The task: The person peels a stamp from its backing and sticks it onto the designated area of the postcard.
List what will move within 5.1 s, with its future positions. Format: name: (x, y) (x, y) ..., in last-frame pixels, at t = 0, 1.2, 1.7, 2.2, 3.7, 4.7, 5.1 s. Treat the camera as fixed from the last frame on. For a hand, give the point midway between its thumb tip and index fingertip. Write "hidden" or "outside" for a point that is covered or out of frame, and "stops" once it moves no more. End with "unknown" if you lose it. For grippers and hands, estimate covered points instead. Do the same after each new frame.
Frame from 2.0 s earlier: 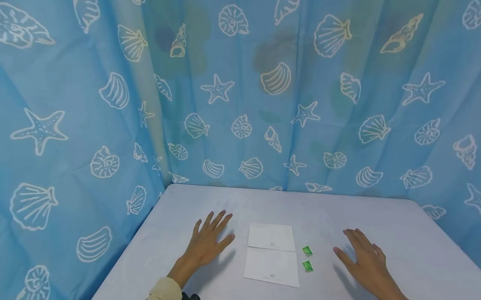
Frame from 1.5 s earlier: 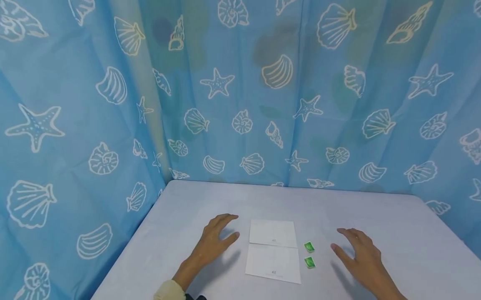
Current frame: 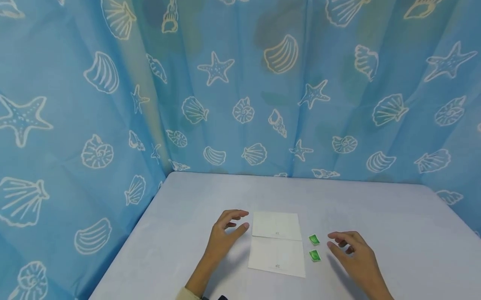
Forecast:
green postage stamp: (315, 256) (314, 255) (319, 251) (320, 246) (312, 243) (305, 242) (302, 241)
left hand: (252, 216) (260, 225) (260, 225) (260, 224) (269, 231) (273, 233) (273, 233)
right hand: (327, 235) (316, 247) (321, 242) (323, 237) (316, 235) (311, 235) (307, 235)

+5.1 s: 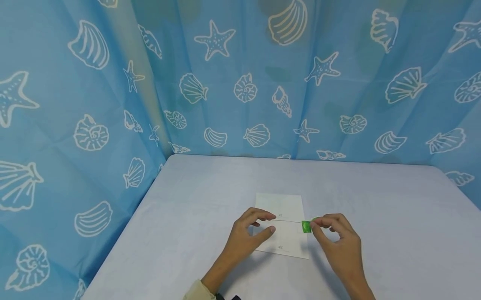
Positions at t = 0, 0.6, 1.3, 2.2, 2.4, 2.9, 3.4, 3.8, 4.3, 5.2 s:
green postage stamp: (306, 227) (298, 229) (293, 229) (285, 233) (284, 233) (279, 227) (286, 237) (290, 232) (286, 232) (284, 231)
left hand: (277, 219) (277, 219) (280, 221) (284, 227) (282, 228) (278, 223) (284, 229) stops
right hand: (312, 220) (304, 221) (298, 222) (291, 227) (290, 228) (293, 224) (289, 231) (295, 227) (291, 226) (289, 233)

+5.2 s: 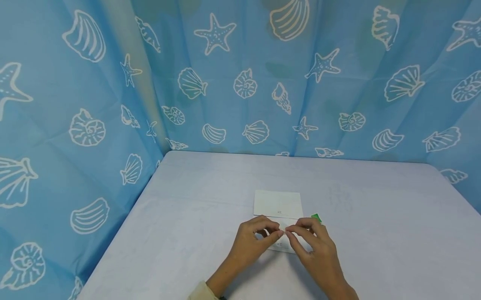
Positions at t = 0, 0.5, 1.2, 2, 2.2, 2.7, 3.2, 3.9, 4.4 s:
small white stamp backing paper: hidden (288, 228) (317, 219) (317, 236) (316, 233) (316, 233) hidden hidden hidden
right hand: (289, 230) (296, 227) (323, 219) (322, 229) (322, 229) (322, 232) (308, 223) (287, 228) (286, 228)

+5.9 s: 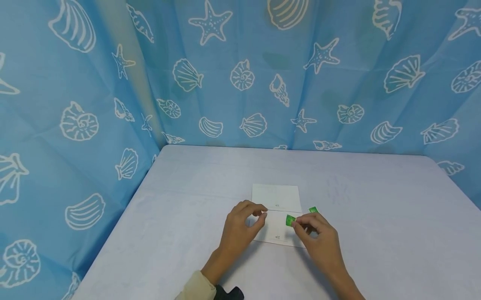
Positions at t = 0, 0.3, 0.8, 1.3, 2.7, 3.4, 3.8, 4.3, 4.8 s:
green postage stamp: (290, 221) (292, 220) (294, 219) (296, 215) (306, 203) (306, 195) (304, 189) (299, 188) (294, 188)
left hand: (269, 211) (262, 204) (257, 198) (255, 195) (257, 200) stops
right hand: (295, 220) (297, 220) (298, 219) (301, 216) (310, 205) (310, 196) (308, 189) (303, 189) (299, 189)

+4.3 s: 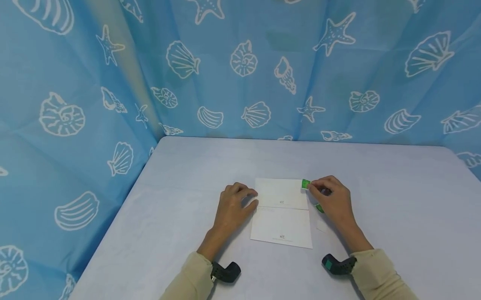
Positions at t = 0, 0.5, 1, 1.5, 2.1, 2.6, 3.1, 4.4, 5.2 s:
right hand: (310, 184) (305, 185) (304, 187) (304, 185) (308, 179) (304, 182) (302, 185) (300, 189) (299, 191)

